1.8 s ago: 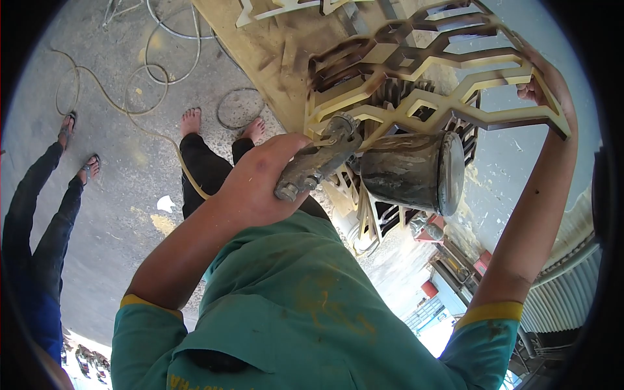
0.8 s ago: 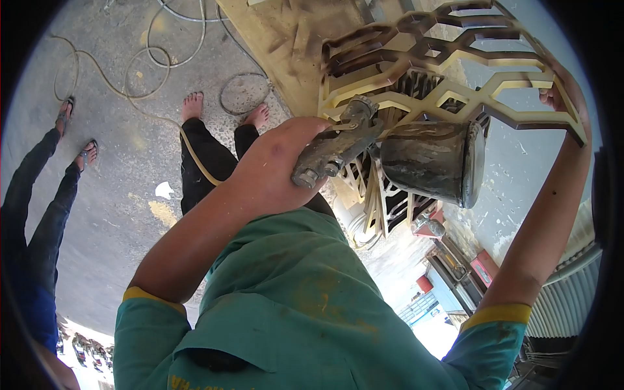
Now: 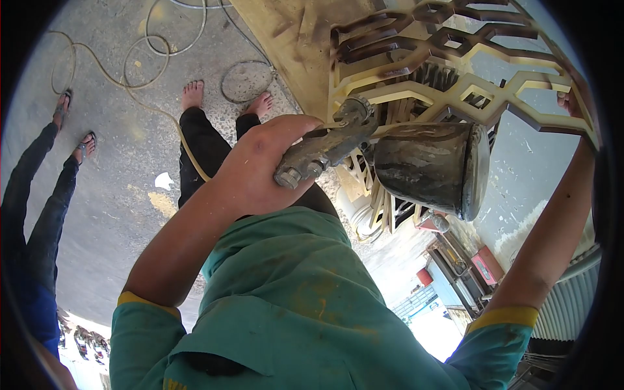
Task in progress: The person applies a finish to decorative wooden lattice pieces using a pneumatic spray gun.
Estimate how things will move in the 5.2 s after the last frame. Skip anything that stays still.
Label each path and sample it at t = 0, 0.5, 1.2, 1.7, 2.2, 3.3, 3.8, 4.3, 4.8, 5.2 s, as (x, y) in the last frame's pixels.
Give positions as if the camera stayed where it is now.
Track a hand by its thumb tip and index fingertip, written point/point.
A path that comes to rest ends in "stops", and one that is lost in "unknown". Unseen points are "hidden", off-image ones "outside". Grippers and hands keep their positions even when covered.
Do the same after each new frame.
metal spray gun with paint cup: (388, 161) (386, 156) (372, 145) (348, 150) (353, 147) hidden hidden hidden hidden hidden
yellow and brown wooden lattice panel: (463, 64) (462, 64) (460, 66) (457, 64) (458, 65) (460, 70) (458, 70) (459, 71) (466, 83) (479, 102)
left hand: (300, 167)/(318, 126) (313, 168)/(321, 127) (309, 156)/(321, 117) (278, 163)/(298, 129) (281, 157)/(301, 123) unknown

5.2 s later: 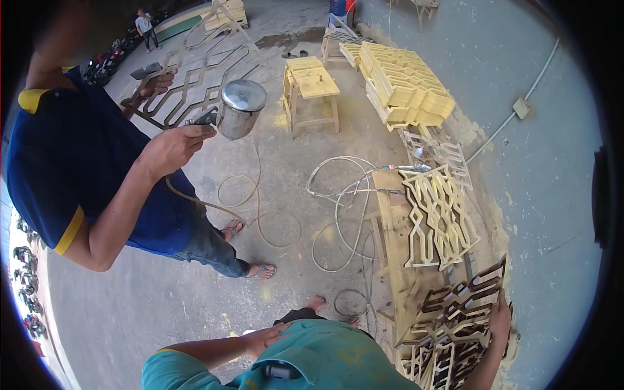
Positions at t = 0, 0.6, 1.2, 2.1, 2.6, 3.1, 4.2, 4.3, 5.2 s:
yellow and brown wooden lattice panel: (456, 309) (466, 310) (471, 310) (478, 312) (482, 311) (487, 314) (483, 314) (478, 317) (445, 315)
left hand: (278, 360)/(292, 333) (295, 361)/(297, 338) (298, 357)/(292, 346) (307, 361)/(302, 349) (332, 375)/(338, 357) unknown
right hand: (497, 307)/(502, 290) (488, 318)/(499, 302) (481, 322)/(502, 305) (478, 331)/(499, 313) (478, 330)/(500, 312) (478, 330)/(499, 315) (473, 332)/(498, 315) (472, 332)/(497, 314) (462, 323)/(488, 309)

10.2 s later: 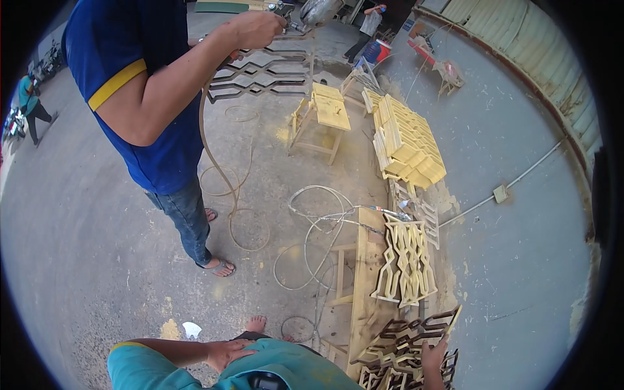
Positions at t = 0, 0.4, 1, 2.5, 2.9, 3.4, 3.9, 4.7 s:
metal spray gun with paint cup: (308, 13) (308, 13) (308, 13) (308, 13) (308, 13) (353, 281) (292, 259) (263, 309)
yellow and brown wooden lattice panel: (409, 337) (409, 338) (409, 338) (413, 341) (414, 345) (416, 343) (425, 344) (452, 357)
left hand: (238, 375)/(256, 352) (237, 376)/(257, 352) (237, 374)/(256, 354) (211, 314)/(199, 298) (281, 254)/(312, 275) (310, 282)/(332, 287) (327, 327)/(335, 313) (372, 348)/(374, 329)
right hand: (426, 345)/(449, 336) (425, 344)/(449, 335) (426, 344)/(450, 335) (431, 347)/(451, 338) (434, 349)/(454, 340) (432, 349)/(453, 341) (434, 349)/(453, 344) (464, 371)/(459, 370)

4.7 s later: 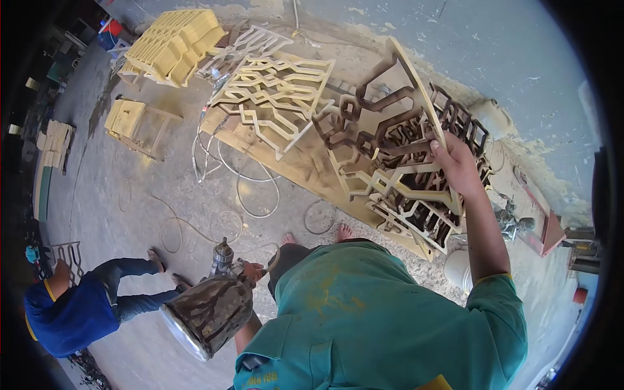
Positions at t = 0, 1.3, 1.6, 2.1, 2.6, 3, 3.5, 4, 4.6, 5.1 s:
metal spray gun with paint cup: (212, 304) (263, 235) (303, 246) (370, 232) (402, 245) (425, 261) (491, 265) (500, 250) (500, 251) (495, 259)
yellow and brown wooden lattice panel: (388, 141) (331, 74) (394, 105) (453, 156) (478, 165) (461, 159) (482, 177) (500, 201) (498, 200) (487, 199)
left hand: (252, 270)/(245, 244) (246, 221)/(260, 201) (289, 234)/(298, 212) (360, 223)/(363, 210) (385, 240)/(392, 221) (381, 242)/(394, 229) (455, 264)/(467, 246) (470, 263)/(476, 239) (469, 265)/(477, 240) (465, 264)/(474, 240)
right hand: (434, 141)/(428, 141) (474, 146)/(447, 126) (503, 173)/(483, 154) (501, 223)/(494, 210) (540, 229)/(534, 216) (542, 227)/(539, 218) (540, 220)/(538, 214) (541, 224)/(536, 211) (541, 222)/(535, 211) (539, 224)/(539, 214)

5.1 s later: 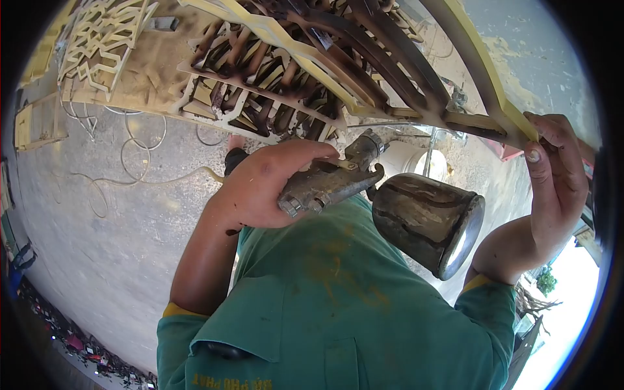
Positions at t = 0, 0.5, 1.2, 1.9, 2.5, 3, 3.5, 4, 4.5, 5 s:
metal spray gun with paint cup: (393, 207) (371, 158) (369, 142) (371, 156) (368, 162) (346, 177) (368, 168) (375, 163) (411, 219) (404, 204)
yellow and brown wooden lattice panel: (356, 57) (306, 28) (302, 28) (310, 30) (308, 29) (310, 24) (304, 19) (307, 20) (307, 20) (328, 27)
left hand: (312, 210)/(334, 156) (276, 131)/(317, 98) (283, 129)/(307, 108) (272, 148)/(318, 108) (266, 157)/(316, 111) (252, 164)/(301, 115) (264, 146)/(306, 105) (265, 145)/(313, 101) (273, 179)/(337, 122) (279, 171)/(329, 124)
right hand: (530, 147)/(529, 120) (528, 165)/(528, 146) (524, 173)/(525, 155) (525, 175)/(525, 157) (524, 171)/(523, 154) (533, 163)/(528, 150) (534, 149)/(526, 152) (536, 153)/(527, 152) (535, 167)/(528, 170) (535, 166)/(527, 170)

